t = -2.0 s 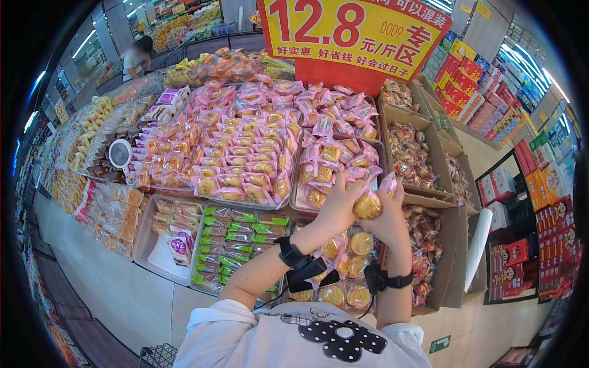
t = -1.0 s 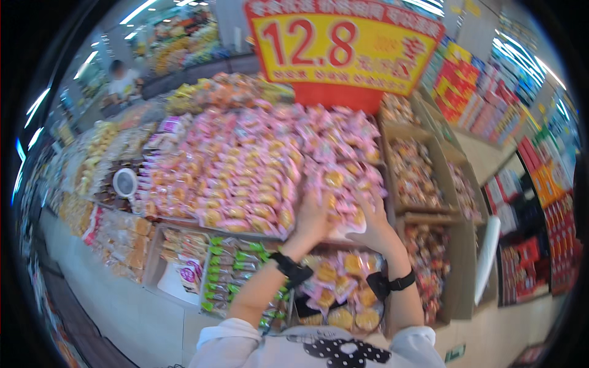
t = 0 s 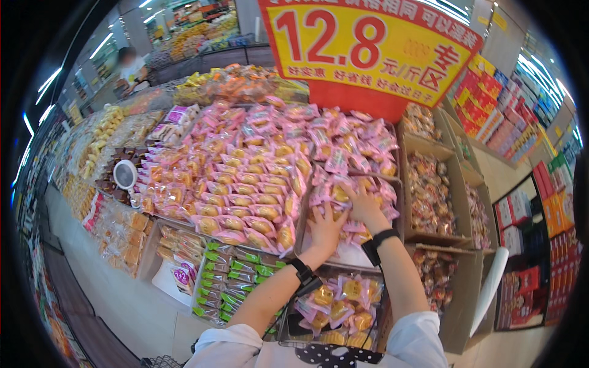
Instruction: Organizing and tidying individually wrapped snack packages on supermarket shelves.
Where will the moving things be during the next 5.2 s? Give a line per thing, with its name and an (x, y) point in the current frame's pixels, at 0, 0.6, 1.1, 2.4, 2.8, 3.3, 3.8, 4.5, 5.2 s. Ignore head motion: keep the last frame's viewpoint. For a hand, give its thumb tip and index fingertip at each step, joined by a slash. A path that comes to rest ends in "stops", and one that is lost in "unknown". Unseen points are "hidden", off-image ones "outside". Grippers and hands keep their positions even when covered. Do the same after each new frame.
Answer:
large bunch of pink-wrapped cakes: (342, 206) (351, 216) (351, 222) (352, 216) (359, 229) (355, 308) (347, 318) (340, 311) (340, 311)
handful of pink-wrapped cakes: hidden hidden hidden hidden hidden (336, 207) (336, 207) (336, 207) (330, 196)
left hand: (339, 242)/(349, 214) (332, 240)/(346, 224) (337, 251)/(351, 231) (350, 251)/(351, 231) (354, 265)/(360, 241) (330, 328)/(347, 313) (323, 336)/(346, 312) (331, 281)/(336, 251) (337, 236)/(321, 214)
right hand: (354, 221)/(345, 190) (353, 217)/(346, 196) (352, 224)/(347, 200) (356, 226)/(354, 200) (372, 231)/(369, 203) (357, 309)/(372, 287) (364, 322)/(377, 294) (370, 298)/(381, 267) (324, 221)/(327, 187)

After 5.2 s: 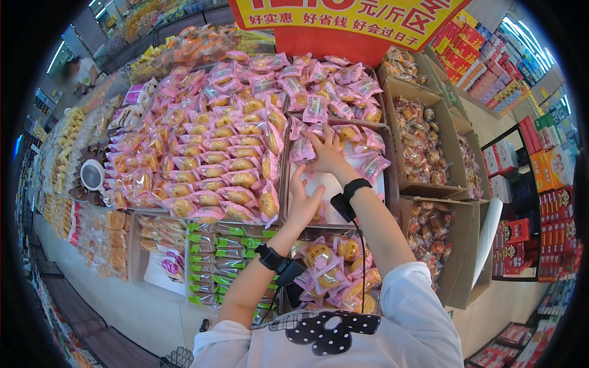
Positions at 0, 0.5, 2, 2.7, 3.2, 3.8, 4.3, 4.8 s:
handful of pink-wrapped cakes: (308, 144) (310, 146) (329, 193) (353, 259) (347, 260) (347, 260) (347, 260) hidden
small bunch of pink-wrapped cakes: (358, 227) (358, 227) (358, 227) (358, 227) (358, 227) (336, 188) (340, 192) (348, 242)
left hand: (322, 189)/(301, 166) (323, 190)/(309, 168) (317, 190)/(315, 166) (344, 245)/(332, 214) (327, 210)/(326, 191) (331, 207)/(335, 177) (327, 189)/(335, 174) (332, 245)/(349, 229)
right hand: (305, 173)/(303, 135) (305, 162)/(312, 137) (336, 197)/(338, 171) (367, 264)/(375, 246) (381, 233)/(390, 211) (341, 205)/(347, 180) (341, 201)/(344, 179) (355, 259)/(362, 231)

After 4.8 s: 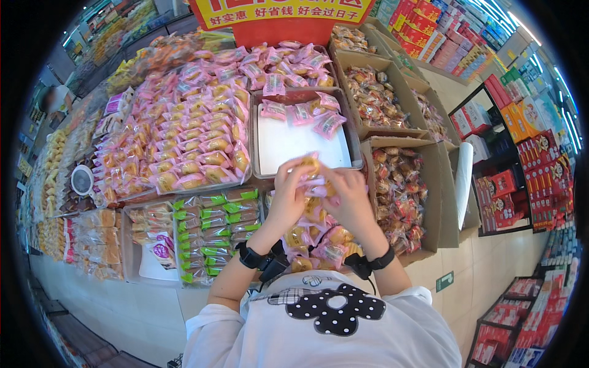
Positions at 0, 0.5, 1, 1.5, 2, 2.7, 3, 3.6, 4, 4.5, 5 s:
small bunch of pink-wrapped cakes: (315, 182) (316, 197) (310, 197) stops
pink-wrapped cake packet: (301, 113) (301, 113) (301, 113) (296, 124) (294, 124) (289, 138) (280, 148) (285, 149) (286, 150) (282, 155) (229, 237)
pink-wrapped cake packet: (323, 105) (323, 105) (323, 105) (318, 105) (307, 118) (304, 113) (282, 122) (284, 122) (287, 122) (284, 126) (227, 204)
pink-wrapped cake packet: (273, 110) (273, 110) (273, 110) (273, 110) (273, 110) (273, 110) (273, 110) (273, 110) (286, 123) (303, 141) (320, 160)
pink-wrapped cake packet: (329, 124) (329, 124) (332, 121) (335, 119) (325, 140) (298, 144) (298, 144) (298, 144) (298, 144) (299, 153) (300, 160)
left hand: (302, 191)/(312, 169) (292, 197)/(291, 173) (292, 143)/(284, 120) (298, 140)/(287, 119) (299, 142)/(283, 123) (281, 128)/(275, 117) (278, 123)/(282, 118) (275, 124)/(284, 118) (277, 126)/(286, 119) (275, 128)/(287, 118) (216, 210)/(228, 185)
right hand: (326, 201)/(325, 169) (331, 206)/(340, 168) (299, 129)/(302, 99) (306, 135)/(300, 115) (304, 135)/(297, 114) (308, 112)/(305, 107) (290, 102)/(284, 97) (272, 121)/(276, 104) (289, 142)/(286, 129) (315, 175)/(306, 159) (308, 167)/(293, 160)

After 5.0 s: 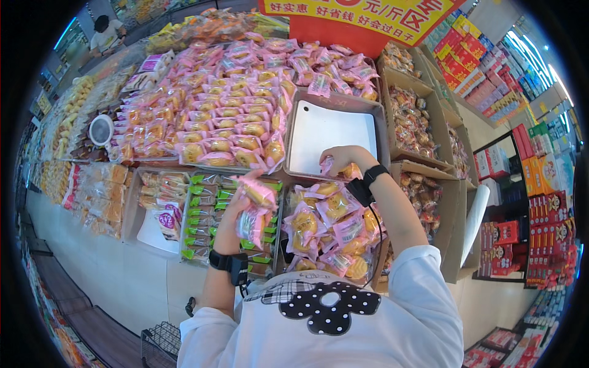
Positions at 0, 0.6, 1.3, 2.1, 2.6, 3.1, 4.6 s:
pink-wrapped cake packet: (251, 225) (238, 244) (307, 285) (258, 287) (96, 271) (335, 144) (319, 155)
pink-wrapped cake packet: (258, 192) (241, 216) (330, 266) (328, 275) (328, 275) (328, 275) hidden
pink-wrapped cake packet: (348, 171) (372, 153) (364, 268) (403, 277) (544, 242) hidden (328, 139)
pink-wrapped cake packet: (329, 167) (349, 164) stops
left hand: (246, 195)/(259, 173) (234, 216)/(240, 211) (327, 274)/(325, 253) (263, 277)/(260, 253) (79, 239)/(71, 211) (349, 148)/(343, 128) (315, 158)/(318, 152)
right hand: (335, 175)/(321, 165) (361, 168)/(365, 136) (357, 273)/(373, 252) (409, 276)/(414, 257) (543, 218)/(548, 189) (342, 135)/(335, 121) (337, 143)/(330, 134)

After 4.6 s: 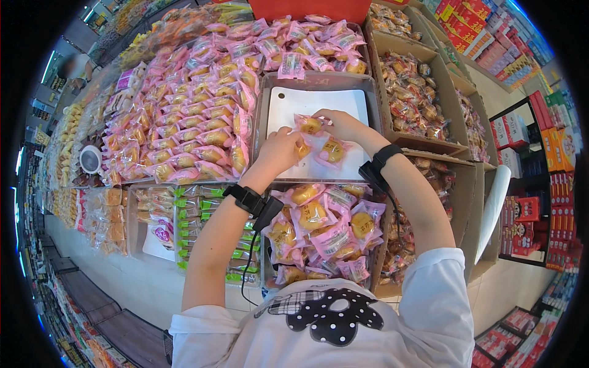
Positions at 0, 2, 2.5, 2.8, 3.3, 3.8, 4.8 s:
pink-wrapped cake packet: (300, 147) (311, 139) (314, 139) (317, 134) (303, 105) (300, 107) (296, 122)
pink-wrapped cake packet: (311, 125) (312, 126) (312, 126) (318, 123) (302, 94) (296, 96) (286, 95)
pink-wrapped cake packet: (332, 152) (317, 151) (315, 153) (315, 145) (304, 115) (300, 120) (297, 136)
left hand: (296, 151)/(299, 143) (311, 149)/(306, 120) (310, 165)/(311, 118) (305, 159)/(310, 122) (292, 114)/(298, 99) (286, 117)/(293, 96) (282, 145)/(289, 114)
right hand: (322, 128)/(313, 118) (322, 156)/(314, 140) (319, 165)/(315, 115) (318, 156)/(312, 114) (302, 128)/(301, 89) (310, 104)/(296, 88) (291, 103)/(285, 89)

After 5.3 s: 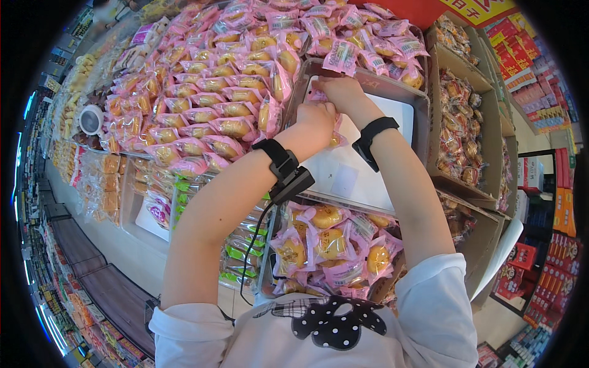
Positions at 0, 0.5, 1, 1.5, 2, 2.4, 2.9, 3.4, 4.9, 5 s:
pink-wrapped cake packet: (334, 123) (333, 128) (332, 92) (336, 92) (334, 91) (339, 86) (336, 93) (333, 90) stops
pink-wrapped cake packet: (318, 93) (326, 91) (335, 77) (338, 78) (337, 78) (345, 76) (338, 80) (331, 74) stops
pink-wrapped cake packet: (335, 140) (331, 143) (329, 106) (333, 106) (327, 105) (334, 95) (329, 108) (330, 105) (335, 101) (335, 101)
pink-wrapped cake packet: hidden hidden hidden hidden hidden hidden (330, 245) (347, 159) (325, 119) (325, 120)
left hand: (317, 143)/(326, 114) (310, 147)/(323, 117) (316, 100)/(324, 80) (317, 112)/(327, 78) (319, 104)/(338, 85) (316, 102)/(339, 85) (324, 92)/(339, 84) (330, 100)/(333, 94) (318, 115)/(329, 107) (320, 114)/(329, 107)
right hand: (325, 93)/(318, 87) (326, 99)/(322, 88) (346, 94)/(352, 70) (338, 107)/(357, 72) (330, 108)/(349, 77) (337, 116)/(346, 88) (334, 256)/(328, 226) (360, 184)/(345, 176) (348, 115)/(357, 102) (349, 107)/(354, 90)

